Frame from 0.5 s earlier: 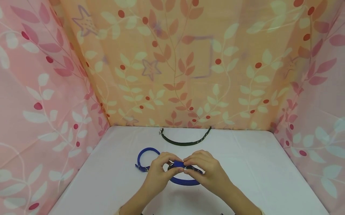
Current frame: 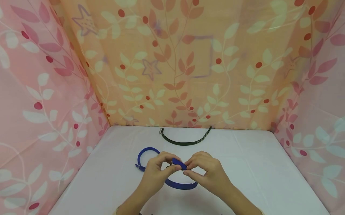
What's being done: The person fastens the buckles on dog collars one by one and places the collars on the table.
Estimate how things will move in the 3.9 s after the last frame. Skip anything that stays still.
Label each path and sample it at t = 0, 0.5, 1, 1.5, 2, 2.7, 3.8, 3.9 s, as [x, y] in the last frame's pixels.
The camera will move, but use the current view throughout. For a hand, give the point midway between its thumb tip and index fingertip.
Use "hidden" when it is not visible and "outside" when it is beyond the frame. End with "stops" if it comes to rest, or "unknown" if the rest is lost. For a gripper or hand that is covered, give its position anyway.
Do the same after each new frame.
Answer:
right hand: [185, 174] [185, 171] [187, 167] [192, 160] [195, 160] [197, 166] [192, 167] [191, 168]

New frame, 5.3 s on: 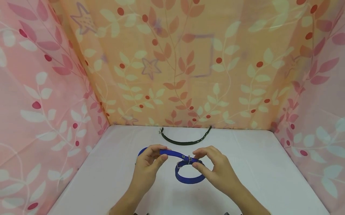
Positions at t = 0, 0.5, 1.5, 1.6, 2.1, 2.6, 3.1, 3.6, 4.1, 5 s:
blue dog collar: [189, 169] [189, 170] [186, 175] [186, 175] [184, 176] [184, 177] [182, 177] [180, 178] [182, 180] [182, 168]
left hand: [167, 153] [183, 164] [186, 169] [187, 170] [183, 166] [184, 169] [183, 169] [182, 170] [186, 173] [176, 162]
right hand: [192, 161] [194, 158] [191, 166] [191, 166] [190, 166] [188, 168] [192, 165] [193, 171] [192, 174] [193, 169]

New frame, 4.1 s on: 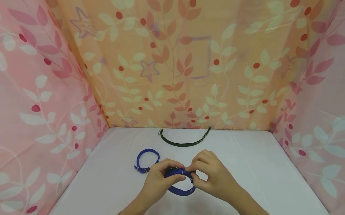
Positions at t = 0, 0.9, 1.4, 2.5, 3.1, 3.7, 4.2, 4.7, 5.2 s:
blue dog collar: [180, 180] [181, 168] [185, 164] [189, 161] [188, 155] [185, 152] [184, 151] [184, 155] [185, 158]
left hand: [184, 173] [174, 163] [170, 162] [175, 160] [174, 156] [172, 153] [173, 152] [174, 156] [175, 159]
right hand: [190, 175] [191, 169] [198, 166] [197, 173] [197, 154] [196, 151] [194, 151] [193, 155] [193, 158]

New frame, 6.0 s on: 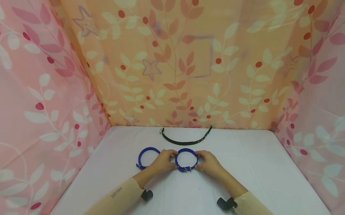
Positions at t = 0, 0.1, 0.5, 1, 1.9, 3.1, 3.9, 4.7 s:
left hand: [177, 162] [177, 162] [177, 162] [175, 156] [166, 137] [162, 131] [161, 134] [162, 130]
right hand: [195, 160] [195, 160] [195, 160] [194, 160] [201, 138] [208, 132] [208, 135] [210, 129]

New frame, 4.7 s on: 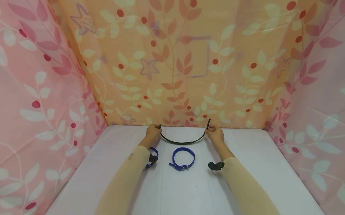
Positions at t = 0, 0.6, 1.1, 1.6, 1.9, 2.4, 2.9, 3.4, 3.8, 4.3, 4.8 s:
dark green dog collar: [184, 143] [184, 142] [183, 147] [184, 159] [185, 163] [190, 172] [194, 165] [192, 167] [191, 169] stops
left hand: [159, 129] [158, 130] [147, 139] [145, 143] [151, 144] [164, 149] [174, 156] [177, 161] [180, 164] stops
right hand: [207, 128] [209, 125] [214, 130] [218, 135] [217, 138] [214, 146] [205, 157] [197, 164] [195, 167] [192, 167] [189, 165]

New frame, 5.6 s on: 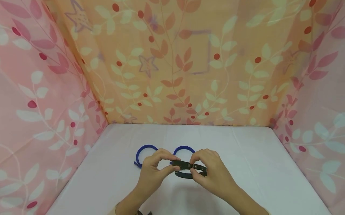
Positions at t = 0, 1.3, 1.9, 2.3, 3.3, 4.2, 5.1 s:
dark green dog collar: [190, 170] [183, 174] [180, 174] [180, 174] [182, 176] [188, 173] [184, 175]
left hand: [178, 165] [184, 167] [183, 168] [184, 168] [182, 169] [179, 164] [186, 169]
right hand: [191, 169] [193, 160] [196, 164] [198, 170] [187, 168] [193, 165] [191, 165]

